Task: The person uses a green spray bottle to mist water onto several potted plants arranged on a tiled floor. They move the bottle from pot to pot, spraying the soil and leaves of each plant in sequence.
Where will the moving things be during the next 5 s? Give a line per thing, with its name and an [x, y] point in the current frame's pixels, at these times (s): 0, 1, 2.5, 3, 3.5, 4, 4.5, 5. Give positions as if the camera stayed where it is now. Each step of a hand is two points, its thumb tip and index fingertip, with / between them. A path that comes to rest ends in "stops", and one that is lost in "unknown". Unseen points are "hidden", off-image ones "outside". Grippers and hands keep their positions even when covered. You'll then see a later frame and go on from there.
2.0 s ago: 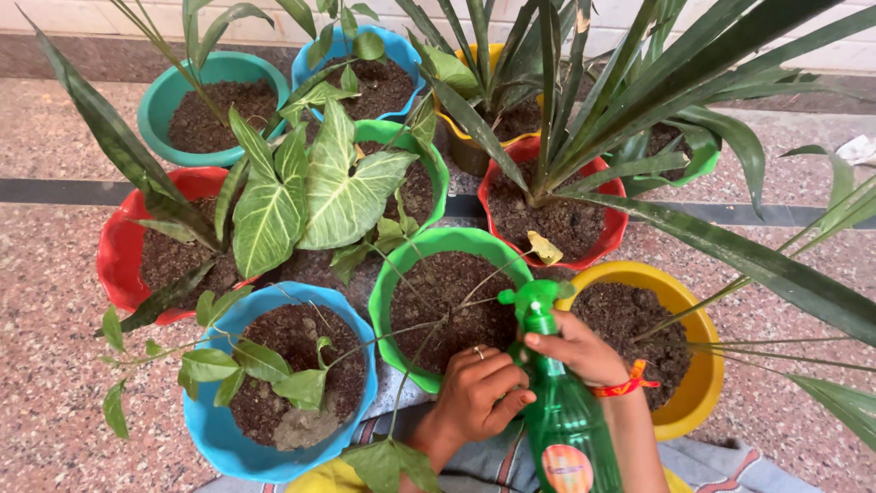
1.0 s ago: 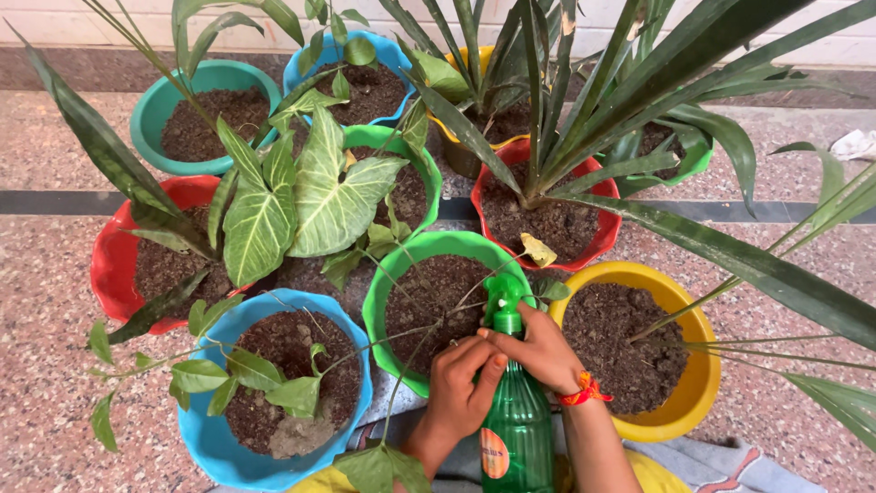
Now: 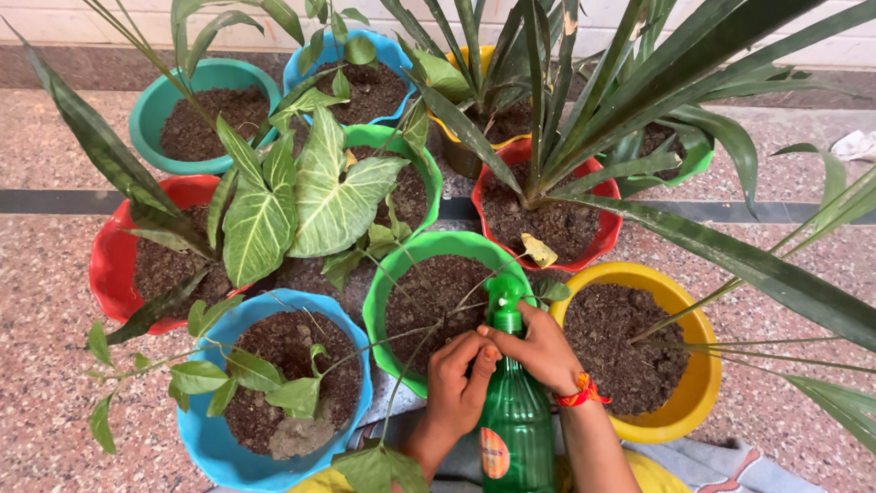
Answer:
green spray bottle: [515, 396] [582, 355] [568, 353] [547, 371] [499, 413] stops
left hand: [492, 345]/[492, 356] [550, 453]/[547, 364] [542, 402]/[526, 345] [540, 385]/[498, 299] [517, 375]/[442, 301] [499, 370]/[440, 323] [497, 369]/[444, 323] [494, 364]/[440, 317]
right hand: [486, 334]/[495, 326] [593, 281]/[576, 264] [583, 283]/[576, 270] [547, 295]/[545, 269] [509, 314]/[479, 313] [473, 315]/[478, 336] [468, 313]/[478, 334] [468, 313]/[472, 330]

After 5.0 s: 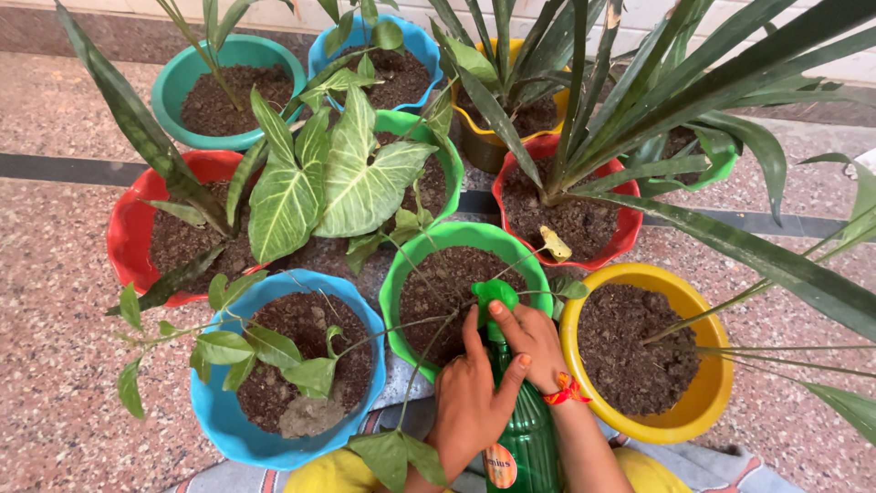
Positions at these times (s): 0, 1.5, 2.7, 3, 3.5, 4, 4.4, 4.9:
green spray bottle: [524, 407] [509, 295] [483, 273] [525, 295] [600, 364] [596, 350] stops
left hand: [525, 356]/[468, 308] [499, 407]/[460, 287] [498, 366]/[435, 268] [546, 414]/[480, 280] [572, 468]/[585, 340] [564, 430]/[566, 331] stops
right hand: [496, 305]/[497, 323] [472, 188]/[457, 223] [441, 206]/[438, 209] [499, 217]/[480, 196] [622, 291]/[605, 263] [616, 276]/[601, 260] [625, 269]/[605, 264] [630, 270]/[608, 268]

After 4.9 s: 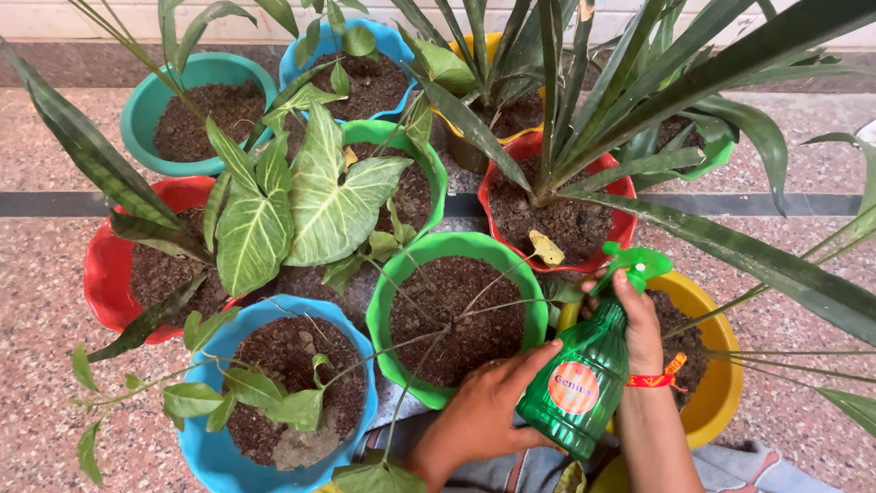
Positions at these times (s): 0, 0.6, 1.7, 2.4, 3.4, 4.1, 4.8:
green spray bottle: [590, 356] [607, 368] [563, 399] [560, 402] [554, 397] [553, 387] [582, 337]
left hand: [556, 445]/[556, 339] [543, 464]/[550, 365] [538, 390]/[523, 386] [534, 382]/[523, 382] [530, 376]/[518, 361] [522, 364]/[505, 327] [500, 377]/[517, 329]
right hand: [622, 272]/[600, 270] [628, 279]/[585, 255] [537, 332]/[507, 314] [513, 337]/[504, 331] [522, 326]/[508, 321] [539, 306]/[509, 291] [642, 262]/[615, 271]

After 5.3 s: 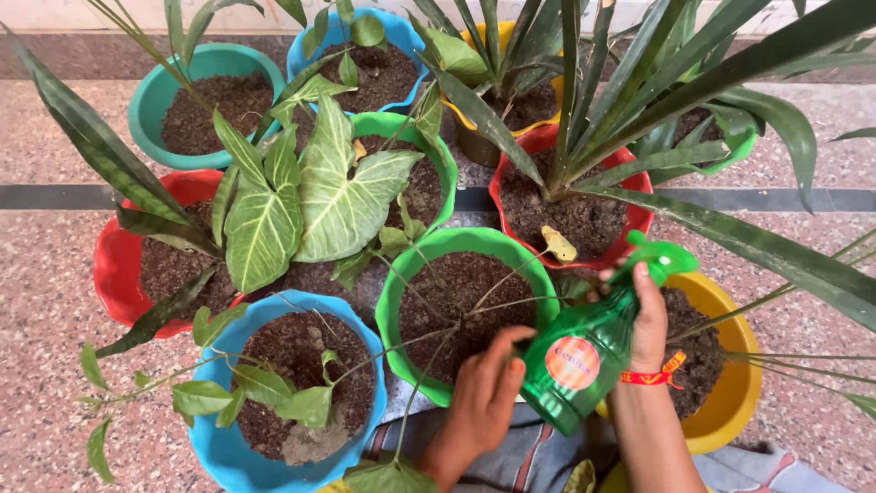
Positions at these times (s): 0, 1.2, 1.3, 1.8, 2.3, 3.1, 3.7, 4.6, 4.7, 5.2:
green spray bottle: [593, 337] [575, 368] [573, 367] [533, 397] [496, 365] [496, 382] [506, 384] [595, 324] stops
left hand: [522, 358]/[531, 331] [556, 394]/[535, 329] [554, 391]/[533, 329] [565, 393]/[498, 283] [484, 309]/[480, 275] [488, 327]/[477, 297] [489, 324]/[456, 276] [577, 428]/[551, 310] [581, 425]/[553, 308] [585, 432]/[554, 312]
right hand: [644, 261]/[622, 263] [597, 282]/[576, 277] [592, 277]/[571, 277] [558, 321]/[535, 270] [558, 319]/[499, 278] [544, 339]/[491, 289] [515, 360]/[490, 280] [637, 270]/[610, 246] [638, 268]/[608, 245] [624, 269]/[598, 250]

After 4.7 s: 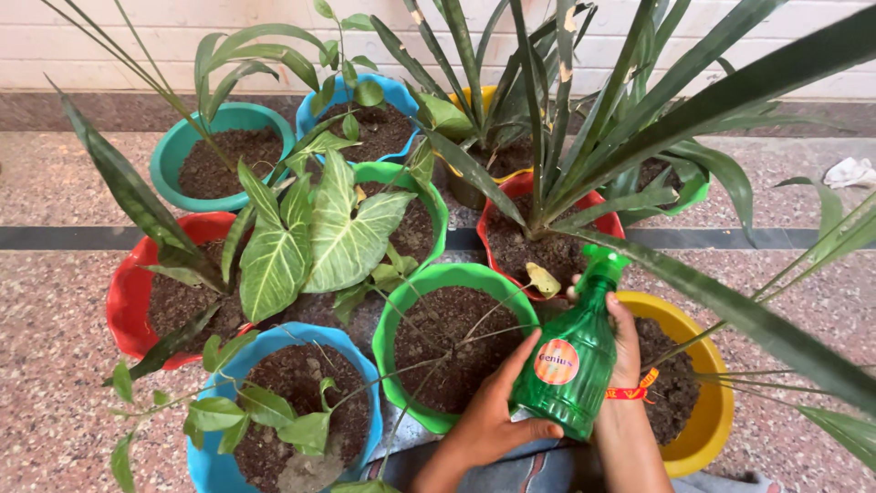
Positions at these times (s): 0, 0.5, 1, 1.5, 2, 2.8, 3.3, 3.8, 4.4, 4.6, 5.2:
green spray bottle: [576, 345] [578, 346] [576, 347] [574, 348] [574, 348] [576, 346] [559, 366] [564, 373] [557, 361] [559, 363] [573, 346]
left hand: [563, 436]/[536, 331] [567, 444]/[536, 334] [563, 443]/[536, 336] [558, 442]/[536, 336] [560, 443]/[536, 334] [560, 443]/[533, 333] [521, 418]/[524, 341] [499, 375]/[521, 339] [479, 354]/[503, 329] [490, 358]/[508, 335] [544, 432]/[520, 353]
right hand: [611, 294]/[584, 274] [599, 295]/[576, 279] [602, 295]/[580, 273] [602, 295]/[575, 273] [605, 296]/[575, 272] [611, 290]/[581, 273] [608, 314]/[585, 310] [617, 331]/[602, 335] [619, 329]/[607, 333] [617, 325]/[604, 330] [606, 294]/[579, 269]

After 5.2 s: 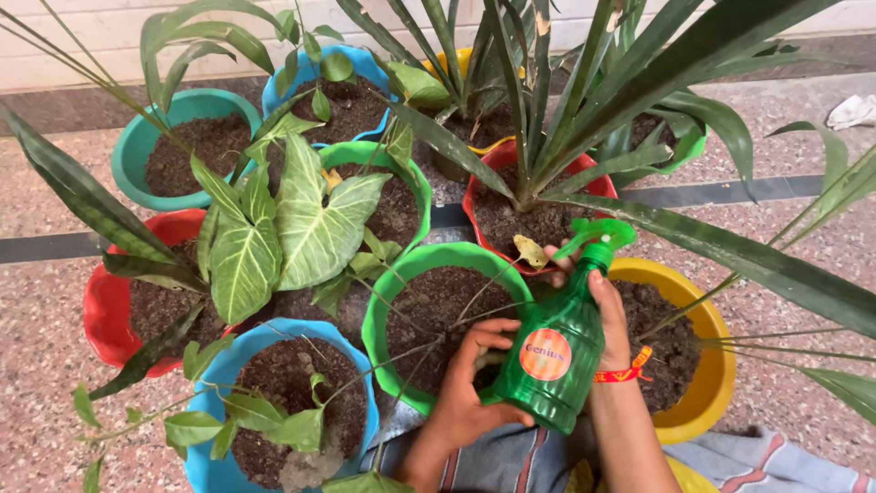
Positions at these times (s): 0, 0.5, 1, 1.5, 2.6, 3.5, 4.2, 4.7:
green spray bottle: [564, 331] [558, 333] [556, 335] [555, 338] [563, 376] [522, 388] [506, 386] [500, 401]
left hand: [535, 423]/[509, 342] [537, 433]/[515, 317] [533, 432]/[513, 319] [524, 444]/[510, 323] [490, 438]/[523, 338] [495, 345]/[492, 354] [488, 343]/[473, 304] [511, 379]/[465, 299]
right hand: [596, 275]/[569, 248] [586, 271]/[555, 253] [589, 272]/[557, 257] [598, 293]/[555, 245] [561, 306]/[529, 282] [492, 326]/[487, 319] [485, 327]/[479, 318] [481, 329]/[481, 303]

